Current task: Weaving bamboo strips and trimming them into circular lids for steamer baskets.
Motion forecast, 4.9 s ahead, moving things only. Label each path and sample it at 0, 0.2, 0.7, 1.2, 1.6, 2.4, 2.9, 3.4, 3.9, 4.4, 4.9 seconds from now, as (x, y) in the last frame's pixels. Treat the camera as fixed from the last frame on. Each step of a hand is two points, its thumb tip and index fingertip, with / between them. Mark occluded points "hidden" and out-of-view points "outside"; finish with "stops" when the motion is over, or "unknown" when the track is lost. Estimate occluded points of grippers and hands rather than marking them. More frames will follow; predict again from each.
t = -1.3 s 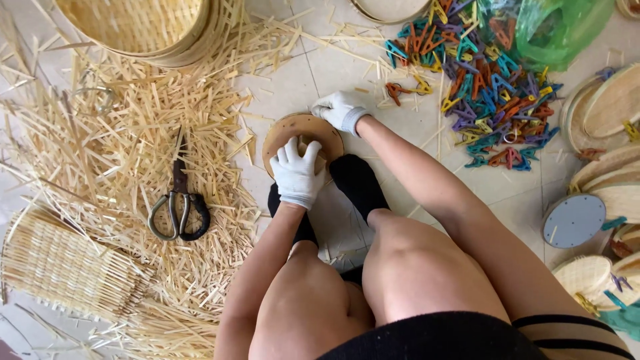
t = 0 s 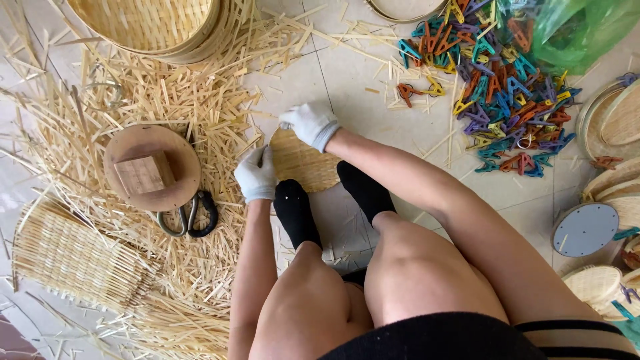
round woven bamboo lid: (306, 158) (306, 158) (309, 128) (300, 123) (286, 121) (274, 124) (279, 117) (281, 191) (296, 182) (305, 164) (306, 164)
left hand: (270, 149)/(268, 146) (270, 163)/(269, 158) (262, 141)/(266, 138) (253, 146)/(245, 126) (282, 171)/(225, 136) (283, 190)/(206, 149) (288, 181)/(221, 145) (281, 192)/(299, 168) (254, 167)/(264, 164) (297, 203)/(279, 186) (296, 219)/(280, 204)
right hand: (283, 124)/(284, 124) (305, 113)/(310, 110) (337, 92)/(337, 91) (348, 90)/(336, 97) (337, 137)/(332, 109) (337, 157)/(342, 100) (330, 157)/(343, 98) (355, 124)/(332, 80) (329, 174)/(331, 156) (322, 188)/(328, 138) (329, 187)/(336, 151)

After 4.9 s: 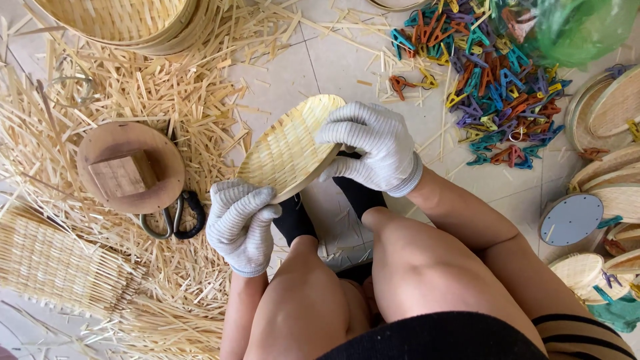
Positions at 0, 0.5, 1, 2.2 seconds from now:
round woven bamboo lid: (293, 148) (295, 147) (293, 149) (227, 99)
left hand: (285, 207)/(268, 193) (275, 197)/(260, 190) (255, 190)/(242, 181) (191, 156)/(160, 135)
right hand: (318, 174)/(325, 135) (333, 158)/(331, 131) (322, 151)/(320, 129) (315, 179)/(307, 154)

